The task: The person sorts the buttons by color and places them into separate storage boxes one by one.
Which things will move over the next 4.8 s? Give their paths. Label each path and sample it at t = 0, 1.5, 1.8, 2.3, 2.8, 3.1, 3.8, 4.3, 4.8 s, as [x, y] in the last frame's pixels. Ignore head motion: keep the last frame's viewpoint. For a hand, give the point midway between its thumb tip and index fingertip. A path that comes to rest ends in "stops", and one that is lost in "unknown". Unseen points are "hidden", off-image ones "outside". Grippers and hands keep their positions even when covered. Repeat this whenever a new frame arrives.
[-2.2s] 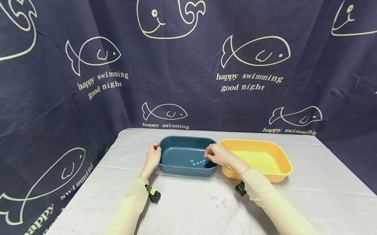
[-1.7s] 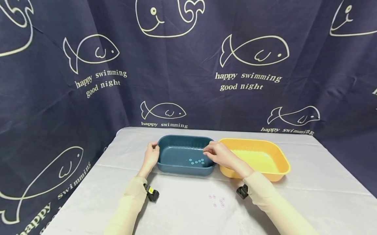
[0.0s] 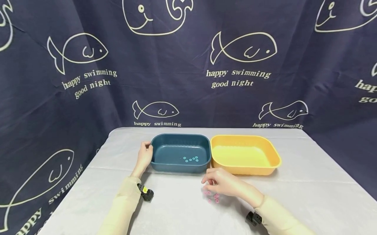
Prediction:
small pink button: [205, 193] [205, 193] [205, 193] [205, 193] [205, 194] [205, 192] [206, 182] [210, 172] [212, 166]
right hand: [207, 187] [209, 197] [208, 197] [209, 198] [209, 197] [210, 194] [212, 184] [215, 174] [218, 167]

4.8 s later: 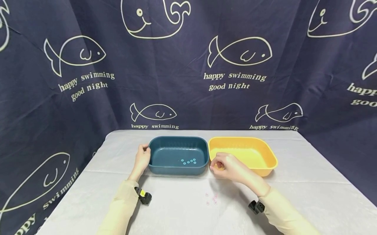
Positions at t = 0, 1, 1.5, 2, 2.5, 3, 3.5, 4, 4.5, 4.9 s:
small pink button: [210, 167] [221, 159] [226, 157] [231, 157] [233, 159] [230, 164] stops
right hand: [216, 169] [226, 159] [231, 158] [236, 157] [237, 156] [237, 156] [234, 156] [226, 161] [219, 168] [214, 175]

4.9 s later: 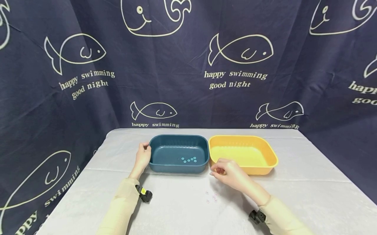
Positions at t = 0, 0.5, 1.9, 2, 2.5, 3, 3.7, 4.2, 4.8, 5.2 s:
small pink button: [207, 193] [207, 193] [207, 193] [207, 193] [207, 189] [207, 185] [212, 171] [217, 162] [222, 159] [226, 157]
right hand: [214, 174] [211, 182] [211, 196] [211, 196] [210, 192] [210, 187] [215, 173] [220, 165] [226, 160] [231, 159]

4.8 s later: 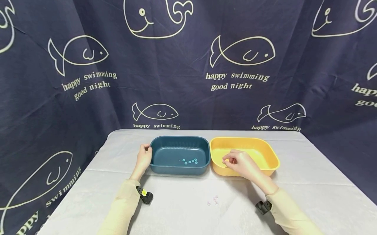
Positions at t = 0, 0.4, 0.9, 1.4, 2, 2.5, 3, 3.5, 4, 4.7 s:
small pink button: [223, 161] [227, 159] [230, 158] [235, 158] [238, 159] [239, 159] [238, 164] stops
right hand: [227, 162] [232, 160] [235, 160] [240, 159] [243, 159] [244, 158] [240, 158] [231, 160] [222, 167] [213, 182]

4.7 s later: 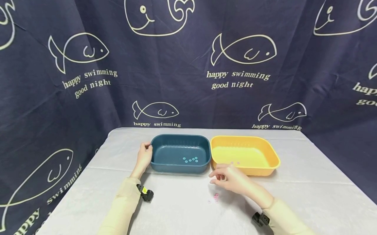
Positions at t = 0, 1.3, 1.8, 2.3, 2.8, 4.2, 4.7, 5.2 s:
small pink button: [209, 201] [209, 201] [208, 201] [208, 201] [208, 200] [215, 172] [220, 165] [224, 159]
right hand: [214, 181] [212, 202] [213, 204] [213, 204] [212, 203] [219, 173] [224, 166] [228, 160]

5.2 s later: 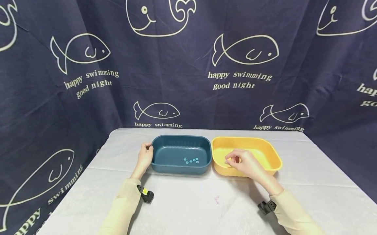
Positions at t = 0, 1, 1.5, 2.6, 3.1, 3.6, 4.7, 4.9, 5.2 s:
small pink button: [226, 161] [235, 156] [240, 156] [246, 159] [247, 165] hidden hidden hidden hidden
right hand: [230, 162] [240, 157] [244, 157] [251, 158] [250, 157] [245, 156] [231, 166] [228, 169] [225, 175]

